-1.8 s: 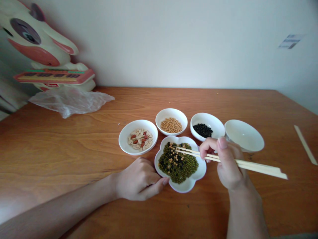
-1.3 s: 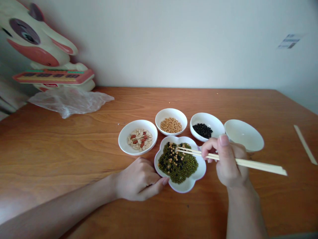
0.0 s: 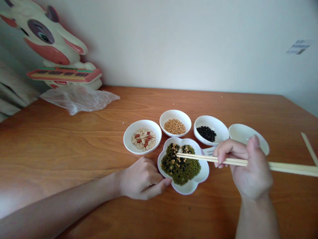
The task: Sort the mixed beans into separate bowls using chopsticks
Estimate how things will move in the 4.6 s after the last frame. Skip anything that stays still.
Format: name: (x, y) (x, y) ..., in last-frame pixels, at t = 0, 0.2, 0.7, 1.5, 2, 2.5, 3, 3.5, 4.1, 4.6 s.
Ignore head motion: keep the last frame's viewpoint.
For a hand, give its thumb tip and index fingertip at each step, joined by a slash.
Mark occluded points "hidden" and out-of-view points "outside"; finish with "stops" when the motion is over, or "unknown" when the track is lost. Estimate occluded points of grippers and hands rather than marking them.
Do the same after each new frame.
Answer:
pair of wooden chopsticks: (247, 163) (236, 164) (217, 164) (213, 162) (228, 165) (227, 167) (230, 168) (224, 167) (223, 166) (243, 162)
right hand: (257, 136)/(222, 166) (232, 139)/(211, 172) (211, 142)/(195, 171) (204, 140)/(190, 170) (225, 141)/(201, 170) (216, 142)/(198, 170) (223, 142)/(204, 172) (211, 143)/(199, 175) (209, 143)/(198, 174) (285, 140)/(236, 165)

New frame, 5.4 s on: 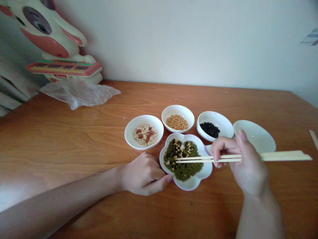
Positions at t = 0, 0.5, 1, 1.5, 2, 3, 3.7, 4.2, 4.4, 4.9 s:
pair of wooden chopsticks: (243, 158) (234, 159) (225, 162) (223, 162) (218, 158) (254, 149) (244, 160) (237, 161) (239, 161) (236, 161)
yellow soybean: hidden hidden hidden hidden (165, 163) (189, 117) hidden hidden hidden hidden
right hand: (243, 130)/(219, 163) (222, 135)/(209, 165) (211, 139)/(200, 169) (209, 138)/(199, 170) (204, 135)/(195, 166) (278, 130)/(237, 140) (249, 133)/(219, 166) (230, 136)/(210, 167) (231, 135)/(212, 168) (224, 137)/(210, 168)

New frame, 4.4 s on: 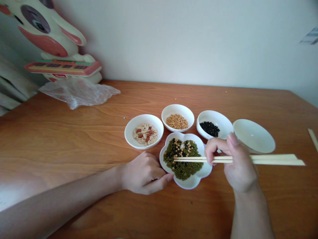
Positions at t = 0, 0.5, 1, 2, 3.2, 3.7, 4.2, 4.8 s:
pair of wooden chopsticks: (238, 159) (236, 160) (249, 158) (227, 187) hidden hidden (211, 169) (215, 176)
right hand: (231, 134)/(212, 167) (224, 136)/(210, 167) (257, 130)/(224, 159) (251, 188)/(214, 174) unknown

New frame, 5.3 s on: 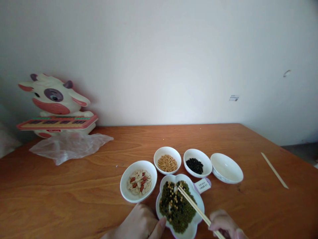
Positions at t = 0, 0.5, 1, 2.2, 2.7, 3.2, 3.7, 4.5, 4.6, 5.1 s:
pair of wooden chopsticks: (209, 220) (212, 223) (215, 226) (224, 233) outside outside outside outside stops

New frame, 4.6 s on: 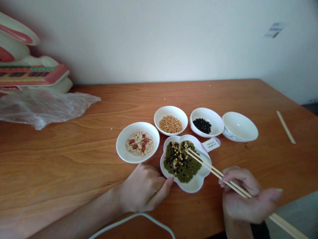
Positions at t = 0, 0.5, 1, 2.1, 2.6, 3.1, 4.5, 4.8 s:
pair of wooden chopsticks: (247, 195) (247, 195) (244, 196) (244, 194) (243, 194) (239, 191) (242, 192) (255, 196)
yellow soybean: hidden hidden hidden hidden hidden hidden (183, 151) (193, 142)
right hand: (294, 202)/(223, 183) (268, 181)/(221, 182) (267, 185)/(220, 183) (253, 175)/(219, 178) (257, 180)/(218, 178) (252, 176)/(216, 178) (259, 180)/(219, 180) (307, 202)/(234, 183)

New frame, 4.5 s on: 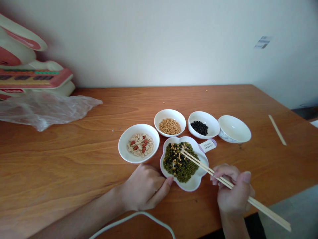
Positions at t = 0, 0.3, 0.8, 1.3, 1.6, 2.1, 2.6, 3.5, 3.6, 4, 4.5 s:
pair of wooden chopsticks: (236, 189) (246, 191) (229, 167) (224, 184) (220, 184) (213, 178) (213, 172) (222, 181) (222, 181) (220, 179) (223, 180)
yellow soybean: (182, 151) (191, 143) (174, 124) hidden hidden hidden hidden hidden hidden hidden hidden
right hand: (250, 176)/(215, 179) (289, 193)/(229, 180) (247, 152)/(206, 153) (240, 172)/(202, 175) (230, 171)/(199, 174) (199, 158)/(194, 166) (197, 158)/(190, 161) (217, 168)/(194, 168) (217, 167)/(193, 168) (212, 165)/(192, 167) (217, 165)/(195, 167)

